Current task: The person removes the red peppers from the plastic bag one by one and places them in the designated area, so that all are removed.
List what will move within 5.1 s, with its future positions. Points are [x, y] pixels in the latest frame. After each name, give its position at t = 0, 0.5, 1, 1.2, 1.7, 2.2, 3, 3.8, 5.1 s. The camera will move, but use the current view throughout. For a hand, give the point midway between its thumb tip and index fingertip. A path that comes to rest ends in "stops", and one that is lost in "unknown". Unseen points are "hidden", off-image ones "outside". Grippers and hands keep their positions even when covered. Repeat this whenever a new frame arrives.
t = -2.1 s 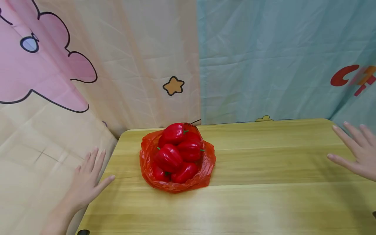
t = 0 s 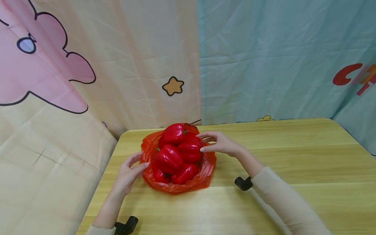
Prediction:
red bell pepper: [190, 149] [190, 149] [189, 150] [189, 150] [190, 149] [205, 139] [227, 140] [235, 143] [227, 131]
right hand: [198, 144] [195, 146] [192, 148] [192, 147] [194, 146] [210, 137] [233, 137] [240, 140] [231, 128]

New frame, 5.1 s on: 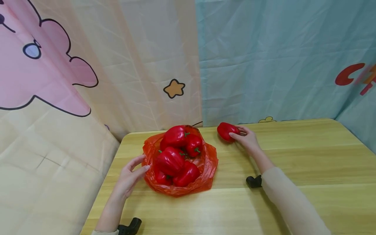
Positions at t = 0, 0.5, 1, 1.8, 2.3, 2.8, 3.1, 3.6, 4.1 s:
red bell pepper: [229, 133] [227, 128] [226, 127] [223, 129] stops
right hand: [232, 129] [228, 126] [226, 126] [223, 129] [222, 130] [211, 141] [200, 150] [182, 162] [172, 163]

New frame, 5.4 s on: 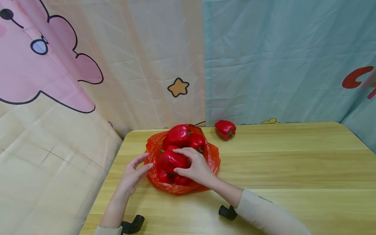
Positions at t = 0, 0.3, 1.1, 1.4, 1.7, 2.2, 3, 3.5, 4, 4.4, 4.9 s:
red bell pepper: [174, 160] [175, 159] [187, 151] [195, 148] [203, 146] [223, 140] [251, 140] [254, 141] [256, 144] [256, 143] [253, 135]
right hand: [172, 161] [173, 160] [186, 152] [194, 149] [203, 147] [224, 141] [253, 138] [257, 139] [259, 142] [258, 140] [255, 133]

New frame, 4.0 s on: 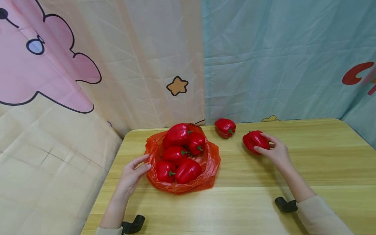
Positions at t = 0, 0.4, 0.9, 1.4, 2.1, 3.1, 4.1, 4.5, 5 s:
red bell pepper: [256, 142] [256, 141] [253, 134] [249, 127] [246, 125] stops
right hand: [259, 140] [258, 138] [255, 131] [250, 125] [247, 124] [246, 122] [221, 119] [206, 121] [192, 125]

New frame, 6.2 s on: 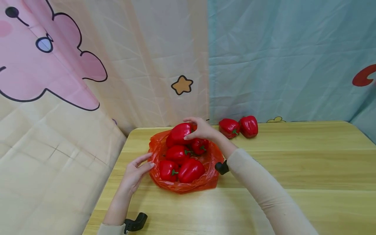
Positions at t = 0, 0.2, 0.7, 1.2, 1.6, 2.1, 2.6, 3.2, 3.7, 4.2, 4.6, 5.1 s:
red bell pepper: [182, 133] [182, 133] [182, 133] [182, 133] [182, 133] [184, 134] [186, 138] [190, 138] [200, 135] [212, 137] [224, 139] [236, 142]
right hand: [182, 130] [182, 131] [182, 131] [182, 131] [183, 132] [184, 133] [187, 135] [193, 136] [203, 135] [216, 136] [228, 138] [240, 140]

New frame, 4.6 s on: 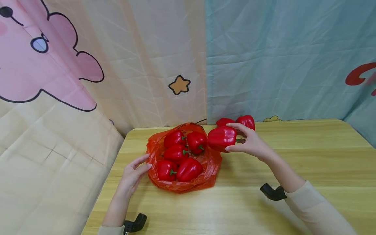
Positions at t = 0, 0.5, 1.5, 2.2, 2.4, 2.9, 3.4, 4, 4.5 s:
red bell pepper: [222, 138] [233, 141] [258, 147] [270, 147] [272, 147] [277, 145] [275, 140] [272, 133] [269, 129]
right hand: [226, 137] [237, 139] [263, 145] [274, 143] [276, 143] [282, 141] [278, 137] [276, 130] [273, 125]

